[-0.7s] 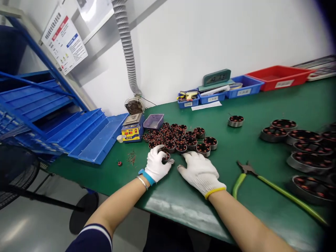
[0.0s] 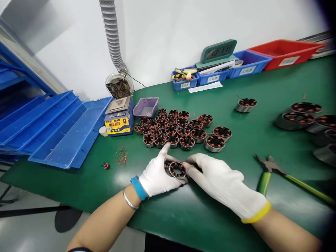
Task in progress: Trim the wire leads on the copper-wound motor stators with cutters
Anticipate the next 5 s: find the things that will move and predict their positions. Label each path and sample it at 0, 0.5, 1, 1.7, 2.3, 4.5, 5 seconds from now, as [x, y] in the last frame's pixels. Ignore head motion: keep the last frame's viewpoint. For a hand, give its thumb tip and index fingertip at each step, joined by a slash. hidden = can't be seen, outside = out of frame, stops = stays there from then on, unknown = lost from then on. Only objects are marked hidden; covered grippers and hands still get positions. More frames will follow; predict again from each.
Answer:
copper-wound motor stator: [177, 171] [181, 175] [184, 178] [184, 180] [184, 180] [189, 187] [186, 184]
left hand: [187, 179]/[168, 142] [188, 187]/[165, 140] [190, 192]/[168, 141] [191, 194]/[178, 146] [192, 197]/[185, 160] [194, 192]/[192, 182] [185, 182]/[189, 179]
right hand: [186, 165]/[186, 166] [185, 167]/[185, 164] [195, 162]/[194, 165] [201, 177]/[193, 174] [201, 188]/[195, 180] unknown

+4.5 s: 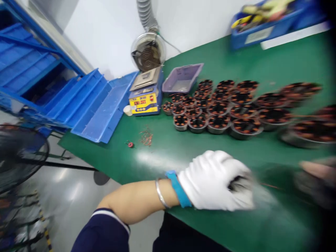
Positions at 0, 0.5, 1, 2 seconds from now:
left hand: [248, 193]/[245, 179] [235, 179]/[243, 176] [234, 180]/[239, 178] [245, 174]/[233, 167]

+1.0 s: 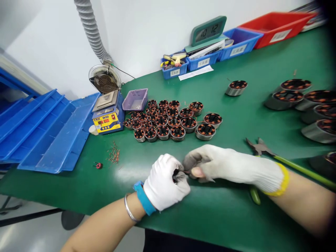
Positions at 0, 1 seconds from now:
left hand: [177, 177]/[178, 174] [176, 170]/[176, 166]
right hand: [185, 173]/[192, 173] [182, 178]/[191, 189]

